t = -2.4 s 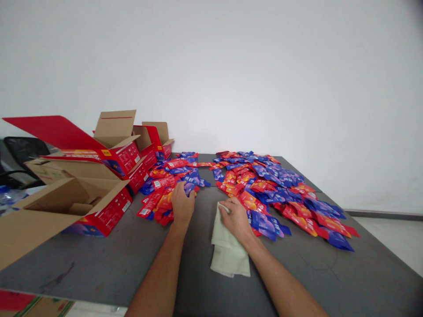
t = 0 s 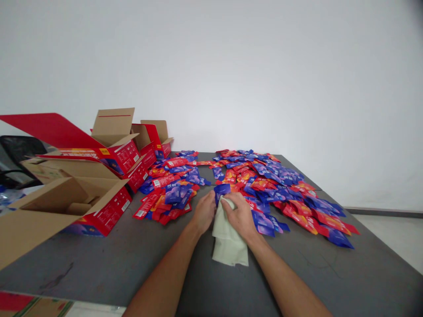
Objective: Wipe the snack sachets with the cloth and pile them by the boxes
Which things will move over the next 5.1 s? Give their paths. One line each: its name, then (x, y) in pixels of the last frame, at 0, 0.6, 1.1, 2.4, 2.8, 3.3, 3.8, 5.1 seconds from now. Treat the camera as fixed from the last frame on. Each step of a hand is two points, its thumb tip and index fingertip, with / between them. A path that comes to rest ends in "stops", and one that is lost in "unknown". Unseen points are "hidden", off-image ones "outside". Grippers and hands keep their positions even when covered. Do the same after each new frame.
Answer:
pale green cloth: (229, 238) (232, 242) (232, 242) (230, 246) (234, 233) (230, 242) (226, 256) (258, 264)
blue snack sachet: (221, 193) (222, 197) (222, 199) (221, 196) (219, 202) (220, 204) (204, 192) (142, 223)
left hand: (216, 192)/(222, 194) (218, 194)/(225, 190) (216, 192)/(228, 193) (217, 194)/(218, 188) (219, 197)/(221, 190) (221, 197)/(226, 194) (206, 197)/(209, 188) (234, 216)/(247, 202)
right hand: (224, 201)/(222, 199) (223, 203)/(220, 201) (221, 204)/(217, 203) (219, 207)/(214, 204) (233, 197)/(228, 194) (223, 203)/(218, 202) (212, 212)/(207, 210) (253, 215)/(249, 213)

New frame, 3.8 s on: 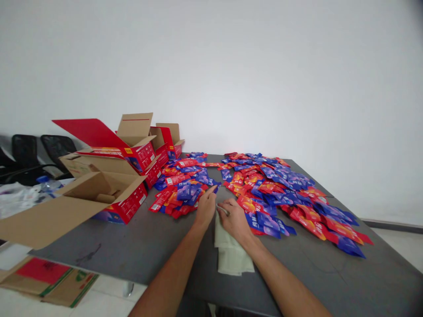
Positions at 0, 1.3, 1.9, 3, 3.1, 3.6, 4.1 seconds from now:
pale green cloth: (232, 249) (262, 260) (245, 242) (238, 242) (239, 237) (242, 227) (240, 232)
blue snack sachet: (213, 191) (156, 215) stops
red snack sachet: hidden (253, 208) (231, 196) (228, 195) (228, 201) (231, 202) (226, 196)
left hand: (215, 195)/(218, 186) (240, 215)/(254, 202) (228, 200)/(231, 202) (227, 211)/(232, 189) (229, 214)/(236, 193) (232, 214)/(238, 194) (224, 199)/(222, 187)
right hand: (219, 209)/(215, 206) (258, 215)/(255, 213) (239, 202)/(236, 201) (228, 205)/(222, 203) (232, 202)/(227, 199) (245, 195)/(241, 191) (239, 198)/(237, 195)

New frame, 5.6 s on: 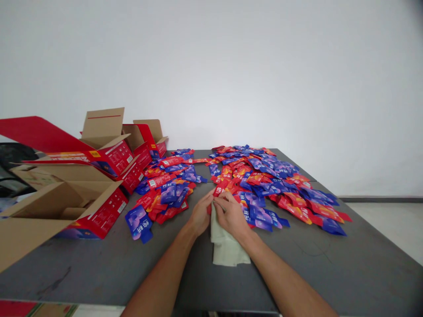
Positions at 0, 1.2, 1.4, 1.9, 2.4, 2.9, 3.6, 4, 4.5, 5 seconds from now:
pale green cloth: (227, 242) (232, 258) (244, 260) (255, 259) (248, 257) (220, 239) (226, 227) (228, 231) (228, 234) (231, 230)
red snack sachet: (217, 194) (150, 206) stops
red and orange snack sachet: hidden hidden hidden hidden (239, 198) (215, 193) (212, 190) (217, 192) stops
left hand: (216, 197)/(220, 189) (188, 200)/(189, 189) (213, 207)/(216, 195) (242, 217)/(241, 200) (239, 214)/(233, 193) (218, 201)/(219, 196) (212, 195)/(211, 183) (218, 210)/(218, 184) (223, 210)/(226, 190) (221, 211)/(223, 187)
right hand: (218, 204)/(212, 204) (221, 211)/(217, 210) (237, 212)/(233, 210) (255, 214)/(252, 211) (246, 212)/(241, 207) (221, 200)/(216, 194) (227, 194)/(225, 188) (224, 196)/(219, 193) (223, 197)/(218, 194) (226, 196)/(221, 191)

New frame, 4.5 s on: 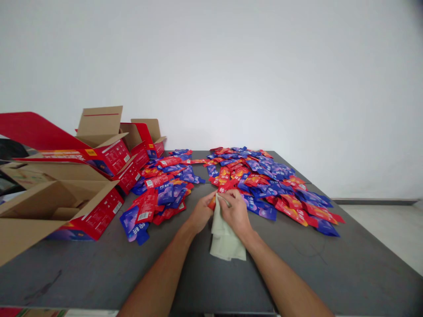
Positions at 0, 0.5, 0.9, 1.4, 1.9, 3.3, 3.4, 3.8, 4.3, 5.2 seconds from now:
pale green cloth: (227, 235) (229, 232) (225, 230) (223, 230) (223, 236) (224, 236) (225, 237) (230, 237) (236, 234) (230, 232)
red and orange snack sachet: (218, 195) (217, 196) (216, 194) (215, 197) (216, 193) (214, 195) (213, 193) (190, 188) (174, 193) (174, 193)
blue snack sachet: hidden hidden hidden hidden hidden (243, 203) (243, 203) (243, 203) (225, 202) (212, 200)
left hand: (222, 212)/(225, 191) (220, 213)/(222, 188) (215, 199)/(217, 188) (212, 196)/(209, 189) (213, 192)/(218, 188) (211, 194)/(215, 187) (209, 195)/(214, 186) (194, 194)/(192, 181) (204, 196)/(206, 188) (210, 199)/(209, 197)
right hand: (222, 198)/(217, 195) (225, 197)/(220, 192) (228, 195)/(224, 191) (228, 195)/(225, 192) (216, 204)/(216, 192) (218, 204)/(211, 198) (216, 206)/(209, 201) (223, 206)/(217, 198) (233, 203)/(236, 191) (226, 201)/(224, 191)

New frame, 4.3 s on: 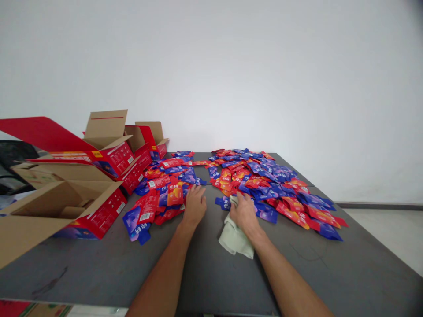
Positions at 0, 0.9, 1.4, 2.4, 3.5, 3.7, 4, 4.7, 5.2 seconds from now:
pale green cloth: (235, 236) (230, 234) (226, 236) (224, 236) (222, 235) (225, 236) (227, 233) (225, 237) (236, 240)
blue snack sachet: (225, 203) (212, 201) (220, 190) (221, 194) (220, 191) (219, 191) (220, 191) (221, 193) (197, 192)
left hand: (204, 197)/(206, 189) (210, 200)/(209, 199) (212, 208)/(213, 187) (214, 208)/(218, 189) (212, 192)/(218, 192) (212, 194)/(215, 189) (217, 205)/(216, 187) (215, 206)/(218, 192) (197, 203)/(203, 189)
right hand: (233, 204)/(236, 193) (225, 203)/(224, 192) (218, 205)/(213, 196) (220, 203)/(215, 195) (218, 205)/(214, 195) (219, 204)/(215, 195) (221, 202)/(218, 194) (219, 205)/(214, 198) (232, 206)/(232, 198)

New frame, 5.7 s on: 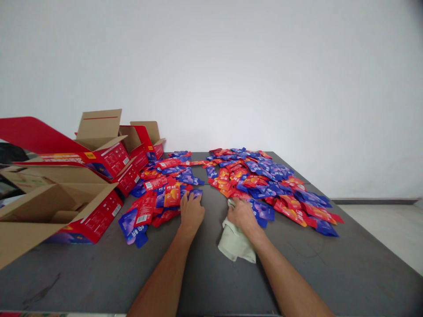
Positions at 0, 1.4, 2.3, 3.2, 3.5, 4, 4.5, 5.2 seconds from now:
pale green cloth: (236, 240) (227, 232) (227, 228) (227, 243) (225, 236) (225, 233) (227, 246) (225, 240)
blue snack sachet: (258, 217) (208, 200) (213, 210) (210, 199) (210, 197) (201, 199) (202, 195) (214, 198)
left hand: (198, 207)/(201, 195) (209, 192)/(211, 192) (214, 194)/(220, 195) (208, 192)/(215, 194) (213, 199)/(217, 194) (210, 195)/(211, 192) (206, 192)/(209, 185) (213, 194)/(219, 191)
right hand: (232, 208)/(233, 202) (221, 200)/(220, 190) (224, 198)/(219, 191) (214, 210)/(206, 205) (219, 202)/(215, 195) (222, 199)/(219, 192) (211, 213)/(204, 208) (217, 204)/(212, 199)

